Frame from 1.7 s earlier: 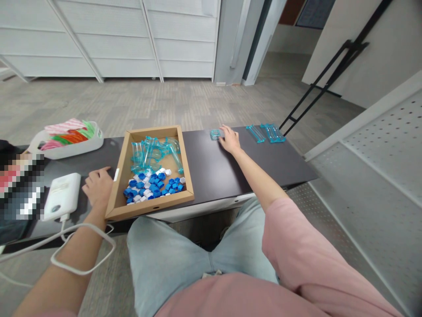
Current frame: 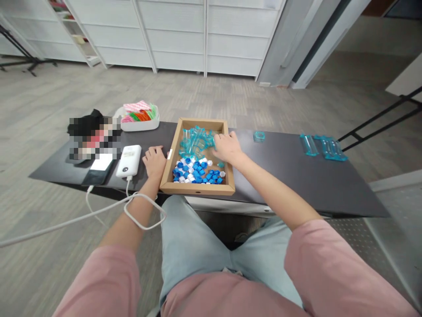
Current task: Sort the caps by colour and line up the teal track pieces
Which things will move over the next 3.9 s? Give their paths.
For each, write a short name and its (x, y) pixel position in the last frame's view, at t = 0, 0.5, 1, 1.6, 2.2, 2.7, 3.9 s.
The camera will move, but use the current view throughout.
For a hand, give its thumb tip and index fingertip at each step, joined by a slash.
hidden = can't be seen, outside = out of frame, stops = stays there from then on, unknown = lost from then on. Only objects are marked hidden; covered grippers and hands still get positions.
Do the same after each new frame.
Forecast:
straight teal track piece: (212, 139) (228, 136) (275, 147) (287, 159) (300, 144) stops
left hand: (164, 154)/(162, 148) (165, 154)/(163, 148) (161, 152)/(161, 149) (155, 153)/(157, 149) (155, 155)/(157, 148) (153, 155)/(157, 149) (167, 153)/(163, 148)
right hand: (214, 149)/(215, 143) (223, 130)/(223, 127) (268, 149)/(268, 143) (285, 174)/(282, 166) (290, 153)/(295, 148) (291, 154)/(296, 149) (196, 138)/(201, 131)

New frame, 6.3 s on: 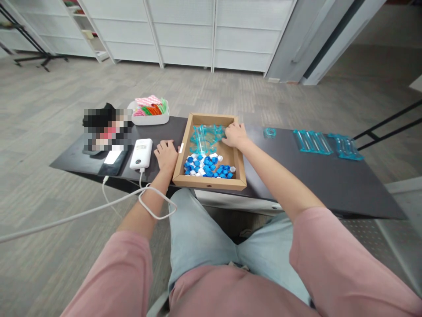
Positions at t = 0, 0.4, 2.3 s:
curved teal track piece: (221, 134) (224, 136) (365, 184)
left hand: (175, 148)/(172, 143) (175, 147)/(172, 142) (179, 161)/(179, 151)
right hand: (220, 139)/(222, 134) (224, 128)/(222, 124) (362, 190)/(369, 184)

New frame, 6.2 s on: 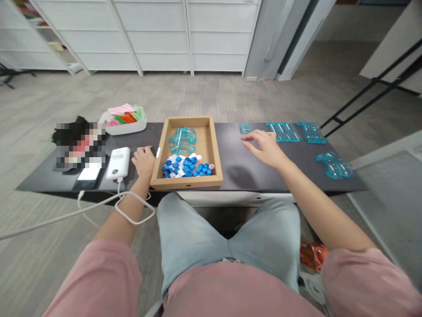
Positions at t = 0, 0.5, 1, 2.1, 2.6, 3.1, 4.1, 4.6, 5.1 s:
curved teal track piece: hidden (186, 133) (200, 119) (311, 166) (319, 162) (320, 166) stops
straight teal track piece: hidden hidden (190, 141) (190, 141) (190, 141) (190, 141) (224, 135) (234, 148) (236, 150)
curved teal track piece: hidden hidden hidden hidden hidden hidden (197, 139) (211, 138) (201, 155)
left hand: (150, 152)/(150, 149) (157, 154)/(154, 148) (157, 153)/(154, 149) (161, 162)/(151, 141) (147, 155)/(147, 148) (154, 153)/(152, 148) stops
right hand: (244, 143)/(239, 141) (187, 137)/(189, 133) (203, 114)/(203, 116) (310, 177)/(305, 171) (302, 173)/(306, 163) (206, 144)/(199, 136) (227, 141)/(223, 137) (237, 153)/(232, 150) (238, 156)/(233, 155)

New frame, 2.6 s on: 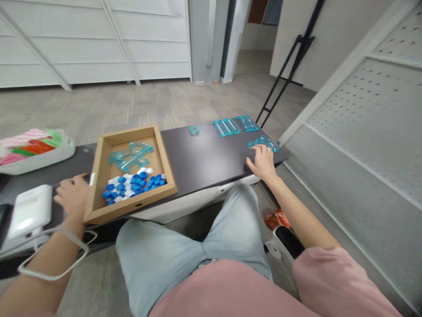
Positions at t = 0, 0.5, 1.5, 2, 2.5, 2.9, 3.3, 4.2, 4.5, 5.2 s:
straight teal track piece: (136, 158) (136, 158) (171, 141) (183, 151) (186, 153) (213, 141) (210, 131) stops
curved teal track piece: hidden hidden (143, 152) (160, 147) (154, 167) (154, 167) (154, 167) (151, 164) (146, 151) (223, 158)
left hand: (83, 186)/(82, 177) (92, 180)/(90, 175) (90, 180)/(89, 176) (84, 181)/(88, 177) (85, 181)/(88, 177) (84, 181)/(88, 179) (82, 182)/(86, 179) (91, 180)/(90, 176) (94, 181)/(90, 175) (83, 181)/(86, 177)
right hand: (247, 158)/(248, 149) (155, 154)/(146, 148) (175, 146)/(172, 144) (188, 155)/(183, 153) (189, 158)/(186, 158) (212, 149)/(213, 143) (209, 139)/(210, 133) (153, 170)/(156, 166) (152, 155)/(153, 156) (231, 154)/(225, 151)

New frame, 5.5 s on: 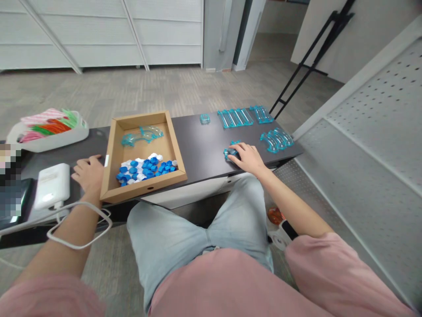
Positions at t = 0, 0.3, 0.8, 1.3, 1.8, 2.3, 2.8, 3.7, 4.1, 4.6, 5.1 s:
curved teal track piece: (232, 151) (248, 146) (259, 143) stops
curved teal track piece: (152, 133) (152, 133) (152, 133) (152, 133) (149, 131) (152, 121) (183, 133) (250, 147) stops
curved teal track piece: (138, 138) (138, 138) (138, 138) (138, 138) (138, 138) (138, 138) (174, 145) (166, 154) (166, 154) (173, 152) (163, 131)
left hand: (95, 163)/(99, 159) (96, 164)/(96, 155) (99, 164)/(97, 156) (101, 162)/(102, 158) (110, 161)/(105, 157) (110, 160)/(107, 155) (101, 161)/(101, 158) unknown
right hand: (228, 156)/(228, 149) (246, 153)/(242, 147) (265, 152)/(255, 145) (193, 143)/(188, 139) (158, 134)/(155, 130) (159, 123)/(158, 126) (184, 137)/(183, 139) (250, 157)/(248, 157) (246, 156)/(247, 153) (175, 155)/(161, 147) (158, 136)/(159, 136)

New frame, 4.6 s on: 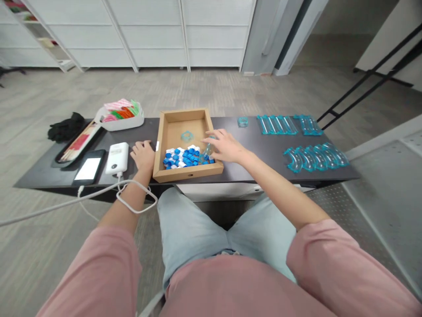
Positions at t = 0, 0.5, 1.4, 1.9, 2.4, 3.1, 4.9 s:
curved teal track piece: (208, 150) (204, 129) (271, 161) (280, 162) stops
small square teal track piece: (187, 137) (187, 137) (187, 137) (187, 137) (187, 136) (239, 125) (242, 129)
right hand: (211, 153)/(200, 143) (201, 132)/(201, 132) (275, 160)/(268, 157) (282, 155)/(276, 151) (193, 140)/(187, 132) (234, 128)/(237, 121) (184, 155)/(183, 152)

